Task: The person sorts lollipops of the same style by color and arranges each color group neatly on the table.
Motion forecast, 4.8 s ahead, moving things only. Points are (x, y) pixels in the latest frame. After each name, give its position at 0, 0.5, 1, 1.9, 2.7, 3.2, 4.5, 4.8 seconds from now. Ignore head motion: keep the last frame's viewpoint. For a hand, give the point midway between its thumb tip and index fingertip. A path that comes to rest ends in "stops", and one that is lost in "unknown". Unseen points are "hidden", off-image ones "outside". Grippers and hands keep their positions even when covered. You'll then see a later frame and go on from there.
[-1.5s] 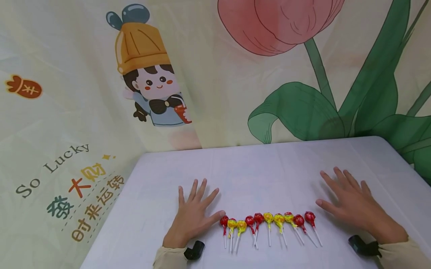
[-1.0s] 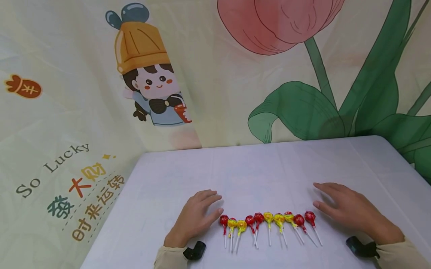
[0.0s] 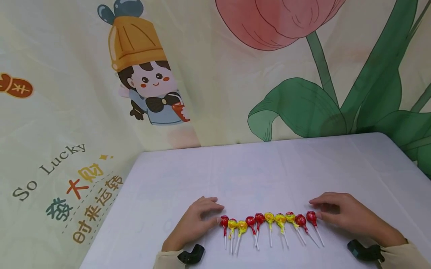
red lollipop: (312, 219) (312, 219) (312, 219) (312, 216) (312, 215) (315, 206) (299, 182) (296, 178)
right hand: (296, 207) (296, 211) (295, 214) (294, 211) (295, 210) (296, 202) (283, 179) (280, 174)

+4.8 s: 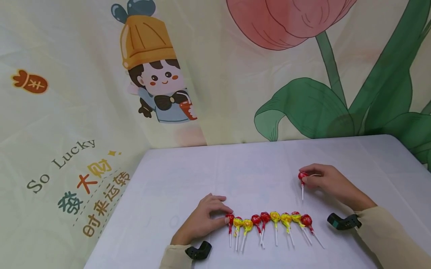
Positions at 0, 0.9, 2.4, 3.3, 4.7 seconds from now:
red lollipop: (302, 178) (293, 171) (276, 160) (264, 160) (262, 160)
right hand: (287, 174) (278, 166) (263, 157) (252, 157) (251, 158)

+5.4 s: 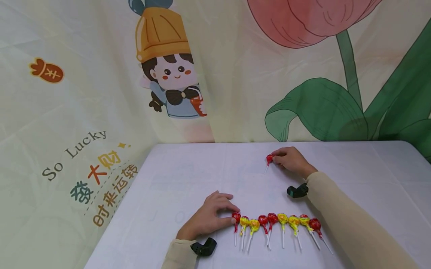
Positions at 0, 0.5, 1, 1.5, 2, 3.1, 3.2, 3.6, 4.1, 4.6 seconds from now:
red lollipop: (236, 219) (236, 219) (236, 219) (236, 219) (236, 218) (233, 212) (233, 212) (233, 211) (230, 205) (231, 194)
left hand: (227, 213) (228, 213) (228, 213) (227, 213) (227, 212) (223, 206) (223, 205) (223, 205) (220, 200) (220, 188)
right hand: (260, 157) (260, 155) (262, 153) (270, 159) (279, 165) (289, 187) (290, 188) (294, 194) (297, 207) (299, 215)

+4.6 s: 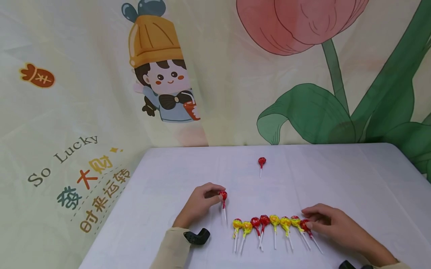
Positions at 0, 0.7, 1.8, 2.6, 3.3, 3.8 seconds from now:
red lollipop: (224, 197) (234, 183) (238, 169) (246, 167) (249, 164) (252, 163)
left hand: (213, 192) (222, 178) (227, 166) (235, 163) (238, 160) (240, 160)

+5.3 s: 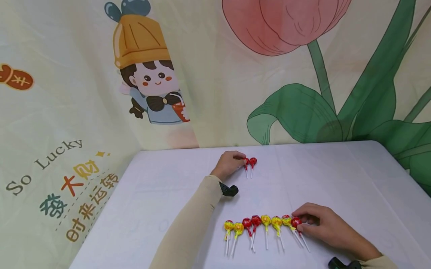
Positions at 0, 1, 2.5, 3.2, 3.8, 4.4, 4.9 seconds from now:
left hand: (235, 159) (233, 158) (230, 160) (233, 161) (232, 161) (225, 173) (223, 186)

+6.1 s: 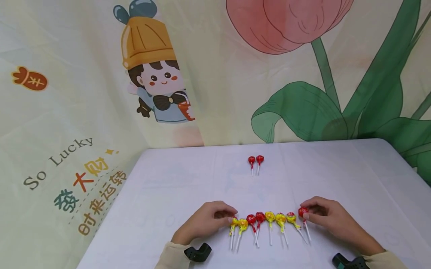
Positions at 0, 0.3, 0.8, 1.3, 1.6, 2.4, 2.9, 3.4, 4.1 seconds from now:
red lollipop: (303, 214) (304, 212) (304, 209) (304, 199) (300, 190) (290, 179) (285, 176) (284, 172) (278, 168)
right hand: (286, 208) (287, 206) (288, 204) (288, 192) (285, 184) (276, 173) (271, 170) (270, 168) (265, 164)

